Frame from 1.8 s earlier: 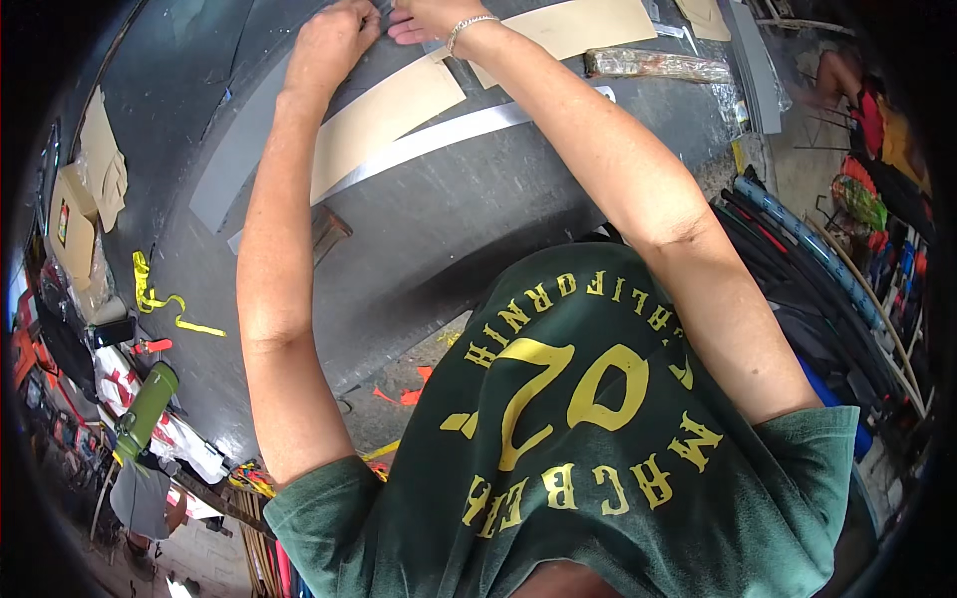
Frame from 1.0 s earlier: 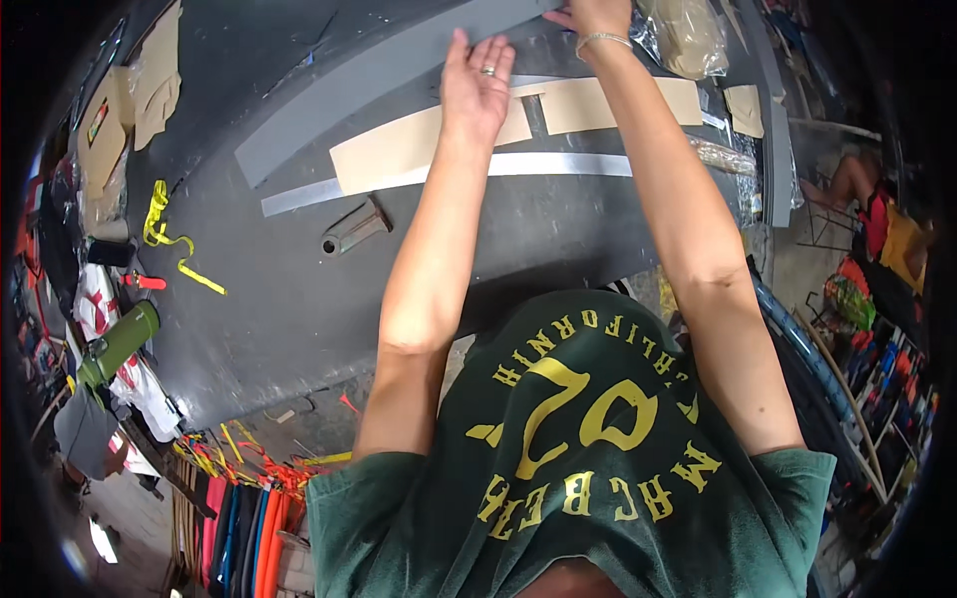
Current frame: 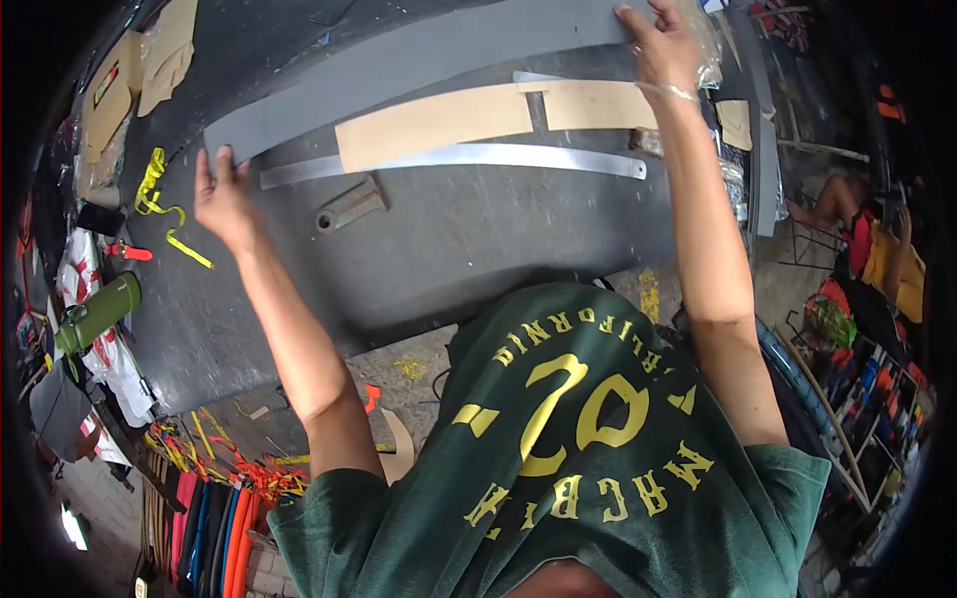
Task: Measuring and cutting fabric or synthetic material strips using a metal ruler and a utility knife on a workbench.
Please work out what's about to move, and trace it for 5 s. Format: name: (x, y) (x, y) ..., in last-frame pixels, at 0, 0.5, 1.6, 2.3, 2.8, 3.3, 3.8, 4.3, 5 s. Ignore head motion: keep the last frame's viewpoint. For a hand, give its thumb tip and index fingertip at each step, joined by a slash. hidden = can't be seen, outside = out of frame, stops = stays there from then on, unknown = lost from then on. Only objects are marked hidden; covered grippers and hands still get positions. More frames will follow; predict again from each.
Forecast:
long gray material strip: (422, 55) (468, 243) (497, 232) (521, 208) (525, 218) (529, 209) (506, 229) (497, 222) (481, 216)
left hand: (229, 151)/(211, 149) (296, 303)/(275, 296) (363, 269)/(351, 243) (360, 272)/(363, 252) (356, 270)/(356, 252) (359, 266)/(359, 251) (363, 255)/(364, 242) (356, 251)/(340, 242) (316, 269)/(309, 255)
right hand: (636, 12)/(646, 3) (625, 198)/(631, 177) (626, 189)/(615, 164) (660, 189)/(652, 176) (660, 188)/(661, 179) (661, 187)/(660, 178) (640, 175)/(632, 163) (633, 168)/(636, 155) (626, 160)/(634, 140)

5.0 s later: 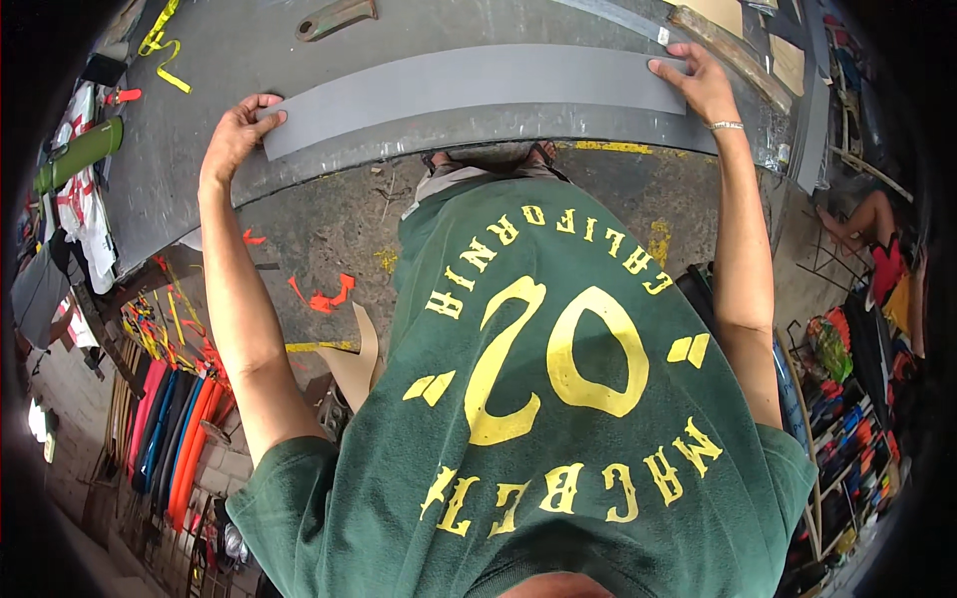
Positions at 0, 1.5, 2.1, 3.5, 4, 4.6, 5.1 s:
long gray material strip: (476, 76) (499, 78) (486, 79) (471, 86) stops
left hand: (288, 116)/(286, 104) (335, 88)/(319, 78) (472, 114)/(473, 103) (472, 118)/(473, 94) outside outside outside
right hand: (656, 65)/(669, 51) (640, 66)/(652, 54) (489, 51)/(478, 43) (725, 1)/(752, 2) (717, 8)/(759, 21) unknown

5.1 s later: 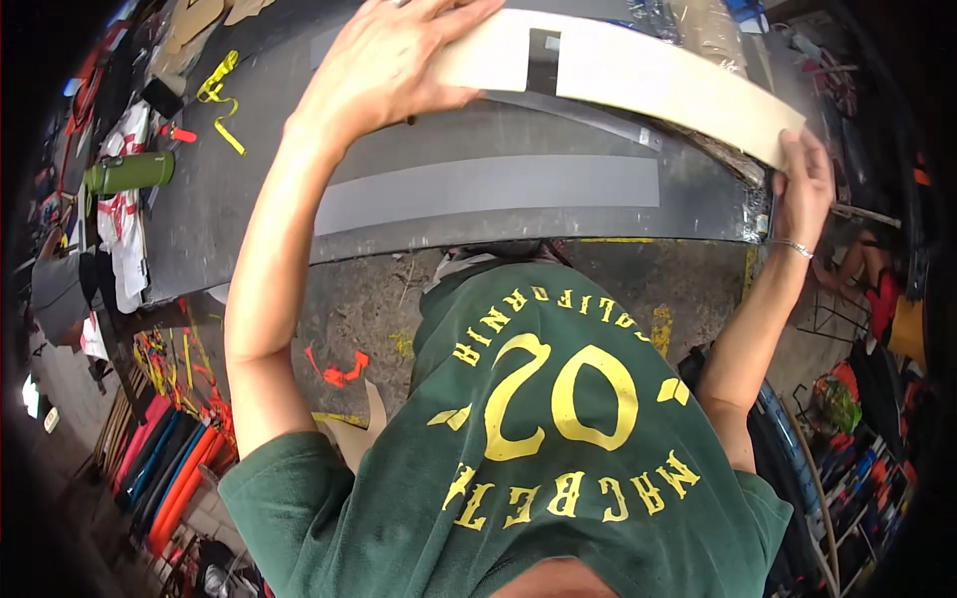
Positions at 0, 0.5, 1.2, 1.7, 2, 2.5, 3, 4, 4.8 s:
notched beige cardboard template: (561, 55) (483, 174) (491, 176) (492, 177) (494, 177) (495, 182) (532, 180) (502, 177) (494, 179)
left hand: (478, 87)/outside (426, 210)/(433, 161) (435, 220)/(439, 164) (436, 219)/(440, 165) (440, 221)/(443, 168) (448, 222)/(451, 171) (476, 217)/(475, 173) (434, 214)/(439, 174) (440, 211)/(448, 173)
right hand: (792, 132)/(795, 124) (654, 175)/(654, 170) (649, 174)/(657, 172) (649, 174)/(659, 171) (652, 174)/(661, 172) (660, 176)/(669, 173) (684, 175)/(690, 175) (652, 174)/(660, 173) (660, 175)/(666, 176)

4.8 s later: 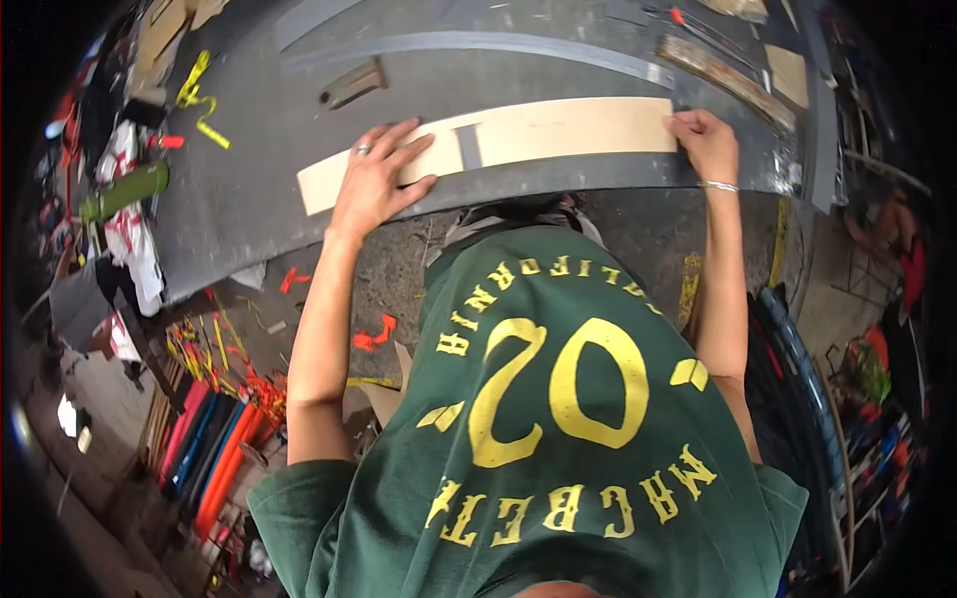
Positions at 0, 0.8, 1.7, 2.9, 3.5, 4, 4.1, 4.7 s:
notched beige cardboard template: (486, 138) (507, 136) stops
left hand: (432, 179)/(434, 137) (464, 153)/(457, 130) (466, 149)/(465, 128) (471, 145)/(471, 125) (470, 145)/(471, 128) (458, 168)/(467, 131) stops
right hand: (673, 119)/(680, 120) (684, 120)/(692, 124) (532, 158)/(521, 125) (534, 149)/(522, 114) (538, 148)/(523, 119) (547, 153)/(521, 117) (546, 155)/(522, 119) (547, 161)/(531, 125)

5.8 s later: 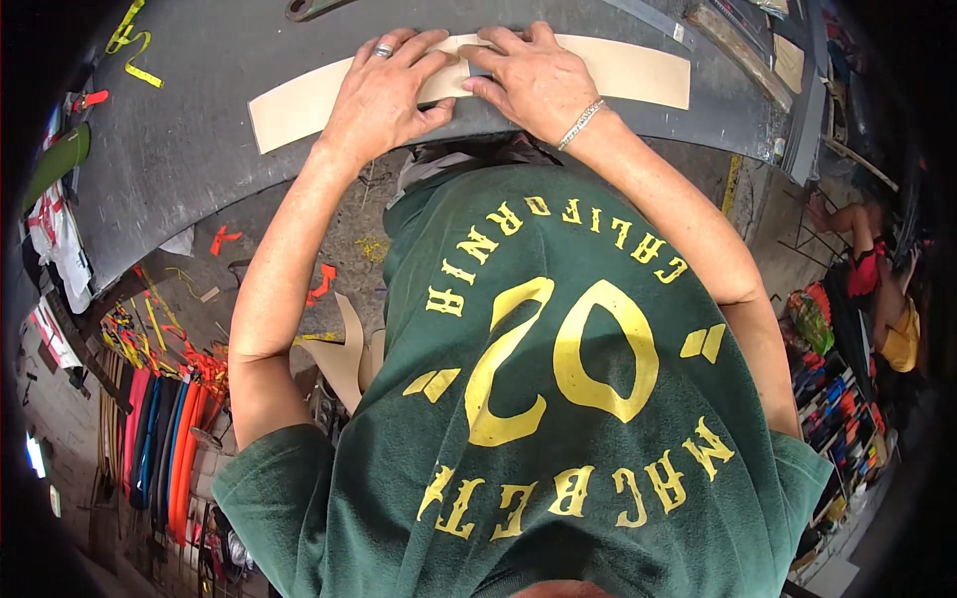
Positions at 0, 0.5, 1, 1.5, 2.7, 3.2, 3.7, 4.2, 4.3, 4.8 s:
notched beige cardboard template: (481, 61) (490, 65) (492, 67) (491, 66) (554, 57) stops
rusty metal weight: (316, 4) (316, 4) (316, 4) (316, 4) (316, 4) (411, 5) (353, 93) (227, 144) stops
left hand: (448, 97)/(454, 55) (451, 93)/(460, 50) (450, 93)/(463, 50) (448, 94)/(459, 55) (394, 65)/(385, 25) (426, 37)/outside (370, 117)/(359, 77) (461, 114)/(447, 66) (514, 99)/(507, 66) (485, 83)/(497, 63)
right hand: (482, 82)/(465, 49) (484, 80)/(469, 46) (480, 81)/(470, 45) (478, 82)/(468, 47) (499, 82)/(488, 46) (511, 85)/(502, 48) (520, 88)/(510, 51) (536, 91)/(527, 53) (539, 91)/(530, 51) (591, 96)/(591, 64)

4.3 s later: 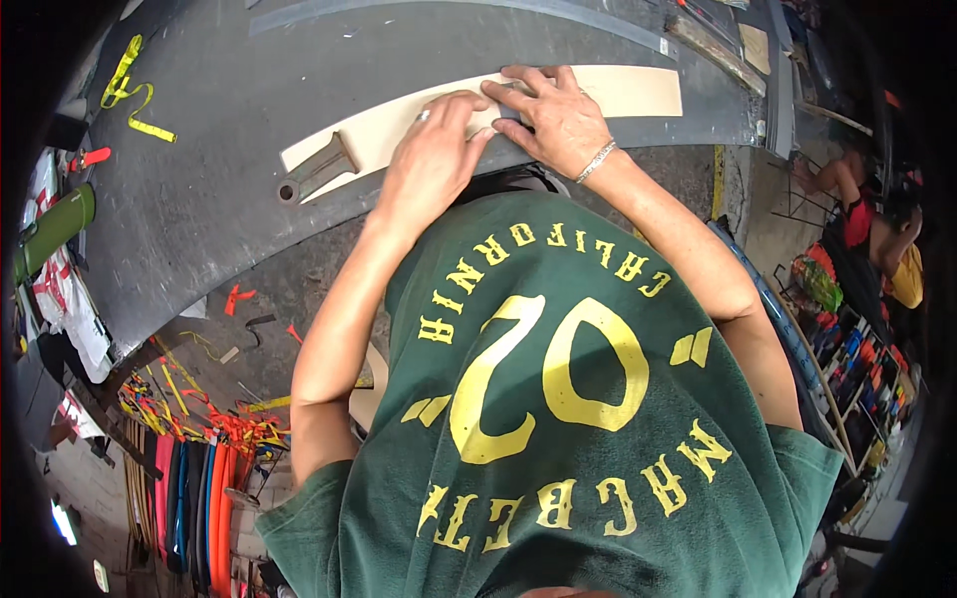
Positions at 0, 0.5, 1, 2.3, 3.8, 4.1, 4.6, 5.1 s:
small white marking chalk: hidden hidden hidden hidden (396, 109) (410, 105) (417, 96) (423, 95)
left hand: (487, 135)/(476, 104) (459, 123)/(466, 101) (455, 125)/(463, 90) (442, 137)/(460, 94) (430, 161)/(431, 131) (390, 145)/(352, 125) (356, 160)/(348, 136) (320, 170)/(301, 149)
right hand: (510, 122)/(495, 84) (561, 116)/(555, 85) (551, 101)/(524, 73) (558, 80)/(567, 59) (393, 115)/(390, 106) (397, 114)/(396, 104) (406, 109)/(401, 96) (410, 107)/(404, 92)

